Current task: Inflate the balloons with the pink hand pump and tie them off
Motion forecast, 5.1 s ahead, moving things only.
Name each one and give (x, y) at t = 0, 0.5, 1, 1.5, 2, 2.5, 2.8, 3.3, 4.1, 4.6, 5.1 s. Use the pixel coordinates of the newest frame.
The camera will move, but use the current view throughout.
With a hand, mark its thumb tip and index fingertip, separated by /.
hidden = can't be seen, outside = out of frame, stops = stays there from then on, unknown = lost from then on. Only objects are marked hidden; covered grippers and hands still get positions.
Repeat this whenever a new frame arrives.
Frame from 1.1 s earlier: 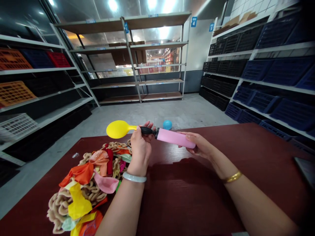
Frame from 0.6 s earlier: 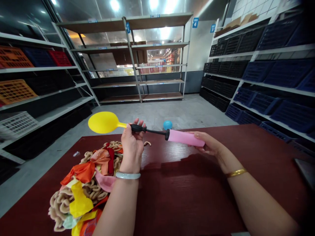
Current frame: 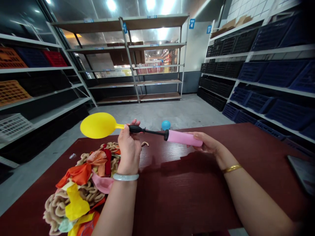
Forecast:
pink hand pump: (180, 137) (171, 139) (177, 142) (164, 143) (179, 142) (170, 142) (183, 142) (165, 148) (173, 143) (185, 143) (179, 146)
inflated yellow balloon: (98, 125) (111, 123) (80, 133) (100, 125) (90, 133) (111, 131) (83, 129) (121, 116) (110, 121) (102, 127) (106, 121)
left hand: (128, 125)/(130, 125) (137, 125)/(138, 127) (117, 128)/(117, 129) (135, 128)/(134, 129) (120, 128)/(118, 129) (136, 128)/(136, 129) (122, 127)/(122, 128) (143, 127)/(143, 128) (145, 123)/(145, 125) (131, 123)/(131, 124) (139, 126)/(140, 128)
right hand: (193, 136)/(183, 134) (183, 139)/(175, 136) (189, 140)/(180, 138) (176, 143)/(168, 140) (189, 141)/(180, 138) (184, 141)/(174, 138) (195, 140)/(185, 140) (175, 158)/(166, 147) (181, 146)/(171, 137) (193, 144)/(182, 139) (189, 146)/(178, 144)

